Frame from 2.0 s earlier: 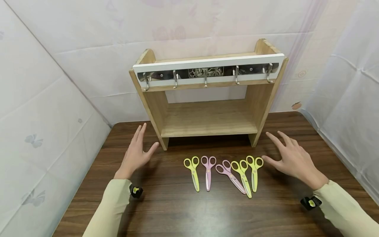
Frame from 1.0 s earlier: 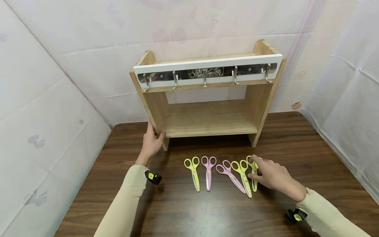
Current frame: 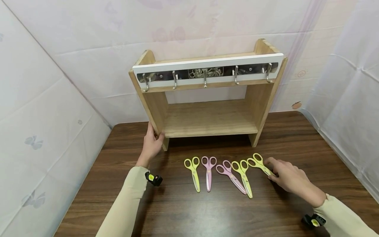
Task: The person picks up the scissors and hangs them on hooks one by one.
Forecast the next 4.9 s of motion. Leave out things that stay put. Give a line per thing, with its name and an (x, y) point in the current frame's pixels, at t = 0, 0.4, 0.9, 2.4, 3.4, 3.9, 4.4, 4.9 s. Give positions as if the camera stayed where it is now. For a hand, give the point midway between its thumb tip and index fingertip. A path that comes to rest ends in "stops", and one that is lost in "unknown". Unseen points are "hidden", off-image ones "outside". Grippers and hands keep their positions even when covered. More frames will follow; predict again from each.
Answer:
yellow scissors: (262, 167) (263, 167) (264, 166) (272, 105) (271, 98) (269, 98) (265, 98) (263, 98)
right hand: (262, 172) (265, 174) (268, 176) (276, 112) (273, 106) (270, 106) (264, 106) (260, 108)

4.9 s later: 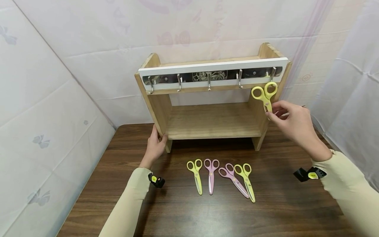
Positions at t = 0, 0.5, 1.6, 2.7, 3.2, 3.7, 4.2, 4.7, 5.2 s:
right hand: (264, 111) (263, 112) (271, 121) (247, 165) (240, 176) (239, 177) (240, 177) (246, 176) (253, 180)

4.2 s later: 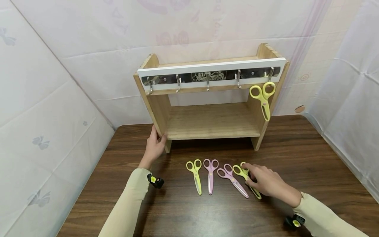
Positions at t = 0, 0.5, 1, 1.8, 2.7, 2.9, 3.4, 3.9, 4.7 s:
yellow scissors: (247, 178) (248, 175) (250, 176) (250, 175) (251, 174) (251, 175) (252, 162) (251, 140) (245, 111)
right hand: (239, 176) (245, 176) (252, 179) (252, 179) (254, 180) (255, 180) (257, 167) (257, 145) (250, 117)

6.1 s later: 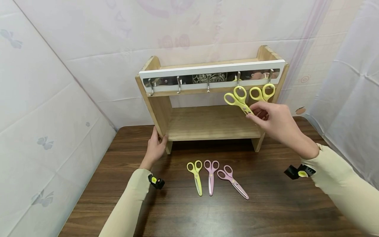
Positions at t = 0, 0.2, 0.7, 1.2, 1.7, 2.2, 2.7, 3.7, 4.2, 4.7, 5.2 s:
right hand: (244, 114) (241, 115) (236, 114) (234, 114) (233, 115) (233, 116) (233, 117) (237, 136) (233, 155) (230, 167) (229, 177)

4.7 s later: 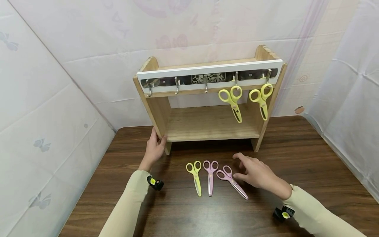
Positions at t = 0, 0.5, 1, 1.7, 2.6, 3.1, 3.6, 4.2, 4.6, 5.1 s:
pink scissors: (232, 180) (232, 180) (232, 180) (233, 176) (233, 173) (233, 171) (233, 171) (233, 170) (234, 161) (233, 147)
right hand: (229, 167) (228, 177) (227, 180) (233, 181) (234, 178) (234, 175) (236, 175) (237, 174) (239, 165) (239, 149)

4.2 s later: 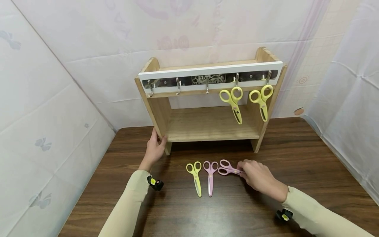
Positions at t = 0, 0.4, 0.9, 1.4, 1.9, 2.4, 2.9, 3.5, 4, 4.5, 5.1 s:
pink scissors: (233, 170) (234, 162) (234, 147) (228, 134) (222, 122) (215, 112) (214, 108) (214, 109) (211, 108) (210, 108) (208, 108)
right hand: (237, 175) (239, 165) (239, 150) (232, 137) (225, 126) (217, 118) (214, 115) (214, 117) (211, 118) (208, 117) (207, 117)

